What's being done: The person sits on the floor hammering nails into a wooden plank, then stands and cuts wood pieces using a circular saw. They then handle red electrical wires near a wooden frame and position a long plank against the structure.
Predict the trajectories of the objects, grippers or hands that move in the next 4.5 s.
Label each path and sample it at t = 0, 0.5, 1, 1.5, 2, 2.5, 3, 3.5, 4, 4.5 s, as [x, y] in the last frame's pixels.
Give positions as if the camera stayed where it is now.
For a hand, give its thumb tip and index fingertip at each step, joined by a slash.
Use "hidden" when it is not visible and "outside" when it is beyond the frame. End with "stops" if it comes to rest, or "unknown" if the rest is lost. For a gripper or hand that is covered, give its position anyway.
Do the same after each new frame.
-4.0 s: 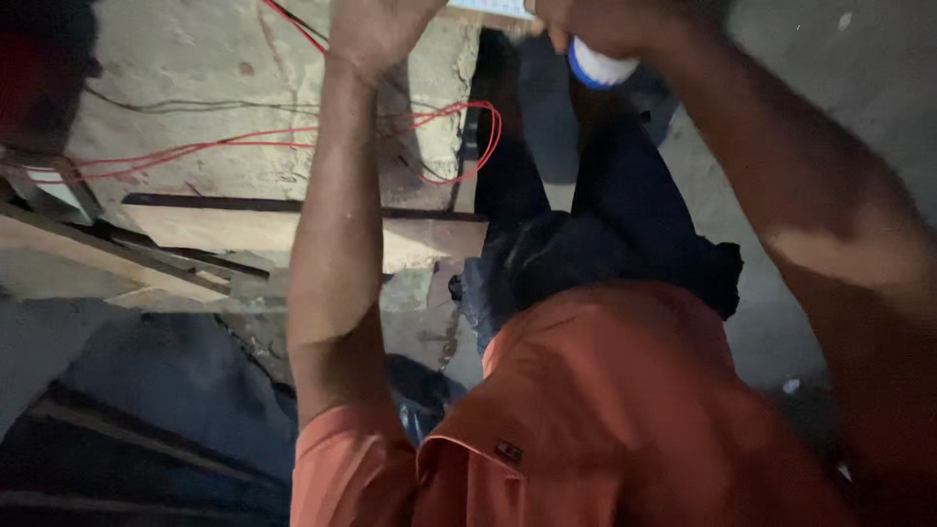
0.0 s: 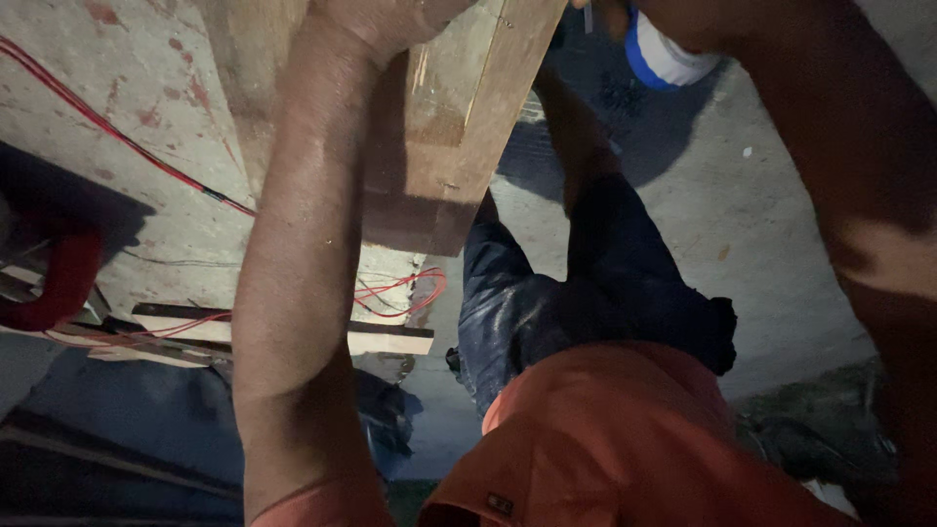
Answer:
white and blue tape measure: hidden hidden hidden [645, 92] [427, 331] [282, 346] [199, 326] [205, 316] [175, 328] [181, 334]
light plywood plank with dark edge: [281, 331] [281, 331] [281, 331] [281, 331] [281, 331] [281, 331] [281, 331] [281, 331] [281, 331] [261, 324]
large brown framed plywood panel: [395, 117] [395, 117] [395, 117] [395, 117] [395, 117] [378, 161] [386, 175] [387, 190] [373, 176] [380, 207]

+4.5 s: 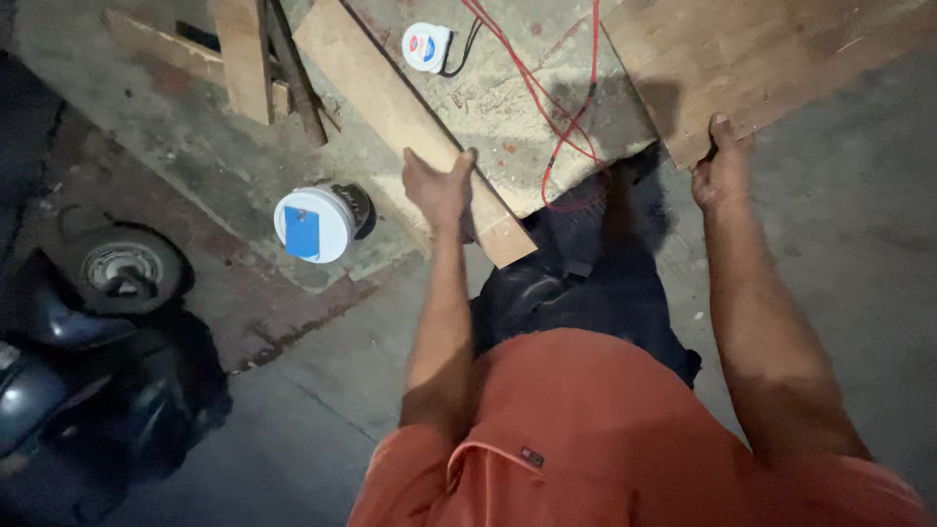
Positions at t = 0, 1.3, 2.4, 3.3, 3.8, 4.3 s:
light plywood plank with dark edge: [411, 129] [692, 219] [743, 31] [740, 40] [761, 25] [737, 40]
large brown framed plywood panel: [747, 66] outside stops
left hand: [464, 157]/[398, 152] [630, 242]/[696, 191] [615, 92]/[628, 39] [677, 125]/[693, 29] [677, 127]/[693, 40] [682, 130]/[702, 44]
right hand: [719, 94]/[739, 71] [822, 229]/[754, 213] [621, 163]/[626, 168] unknown

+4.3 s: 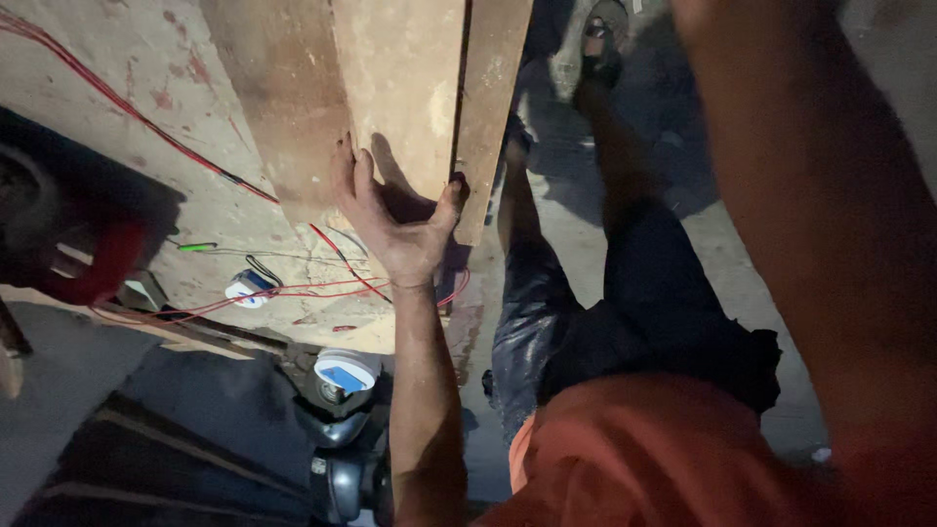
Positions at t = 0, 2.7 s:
light plywood plank with dark edge: [403, 88] [414, 216]
left hand: [459, 182]/[362, 151] [376, 239]/[377, 247]

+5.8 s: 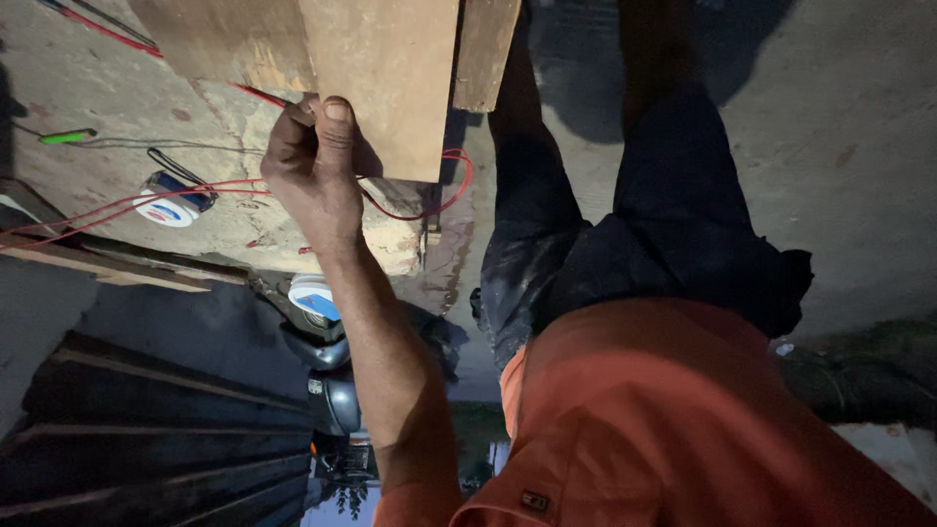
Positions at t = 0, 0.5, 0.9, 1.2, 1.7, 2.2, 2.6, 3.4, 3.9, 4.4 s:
light plywood plank with dark edge: [384, 73] [385, 70] outside outside outside outside outside outside outside outside
large brown framed plywood panel: [242, 41] [242, 41] [242, 41] outside outside outside outside [326, 10] outside outside
left hand: [331, 100]/[341, 117] [333, 99]/[343, 120] [334, 85]/[347, 103] [339, 72]/[351, 97] [464, 126]/[439, 134] outside outside outside outside outside

